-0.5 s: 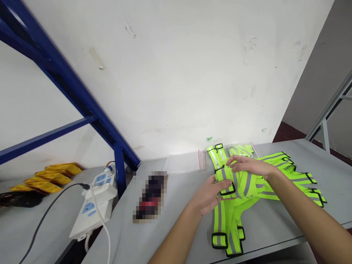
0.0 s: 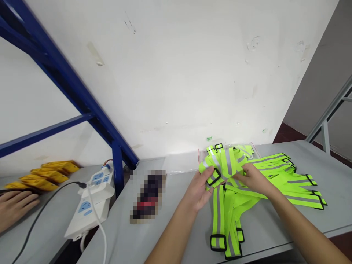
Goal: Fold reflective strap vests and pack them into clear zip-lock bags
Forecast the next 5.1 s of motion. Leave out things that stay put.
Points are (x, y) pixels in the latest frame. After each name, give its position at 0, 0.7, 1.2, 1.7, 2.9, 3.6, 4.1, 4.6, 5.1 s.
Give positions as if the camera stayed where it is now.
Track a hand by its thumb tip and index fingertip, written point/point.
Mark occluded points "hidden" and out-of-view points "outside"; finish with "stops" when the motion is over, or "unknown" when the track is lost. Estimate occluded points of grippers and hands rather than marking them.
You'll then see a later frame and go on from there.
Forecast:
neon green reflective strap vest: (223, 164) (233, 179) (230, 169) (235, 181) (233, 176) (236, 175) (235, 176) (237, 175) (229, 177)
left hand: (214, 166)/(218, 163) (232, 181)/(233, 175) (224, 172)/(229, 171) (235, 182)/(235, 175) (228, 175)/(230, 173) (238, 186)/(235, 176) (237, 189)/(235, 172) (238, 187)/(237, 174) (227, 174)/(228, 171)
right hand: (231, 175)/(225, 169) (247, 161)/(226, 159) (241, 170)/(238, 151) (241, 173)/(235, 163) (243, 160)/(242, 154) (244, 165)/(242, 156) (245, 168)/(235, 157) (240, 170)/(234, 161) (242, 185)/(228, 170)

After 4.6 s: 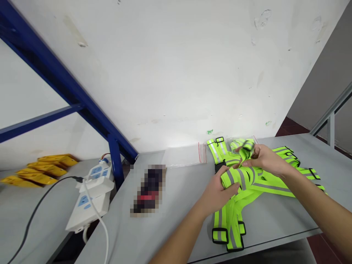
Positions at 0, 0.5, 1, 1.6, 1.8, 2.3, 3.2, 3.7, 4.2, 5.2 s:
neon green reflective strap vest: (240, 170) (231, 173) (232, 175) (230, 174) (237, 170) (236, 169) (244, 163) (240, 168) (237, 167) (236, 174)
clear zip-lock bag: (186, 155) (186, 155) (186, 155) (186, 155) (185, 157) (185, 157) (215, 166) (213, 168) (195, 168) (221, 146)
left hand: (240, 183)/(239, 169) (229, 169)/(230, 166) (231, 177)/(227, 162) (223, 176)/(224, 159) (195, 154)/(196, 152) (198, 150)/(199, 154) (234, 174)/(229, 182) (226, 174)/(228, 178) (227, 172)/(228, 173) (222, 167)/(224, 171)
right hand: (243, 165)/(236, 156) (245, 181)/(230, 166) (240, 175)/(230, 168) (239, 176)/(226, 175) (246, 170)/(231, 169) (246, 168)/(233, 165) (254, 163)/(241, 156) (251, 172)/(237, 168) (246, 168)/(232, 161) (245, 176)/(234, 164)

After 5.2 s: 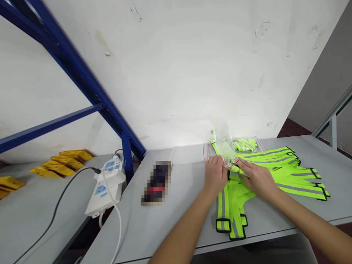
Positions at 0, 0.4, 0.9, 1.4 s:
clear zip-lock bag: (223, 143) (210, 153) (204, 156) (198, 158)
left hand: (224, 163)/(226, 166) (224, 163)/(227, 166) (230, 168)/(231, 173) (225, 158)/(225, 154)
right hand: (245, 172)/(235, 161) (248, 169)/(234, 157) (239, 166)/(228, 154) (241, 166)/(228, 155)

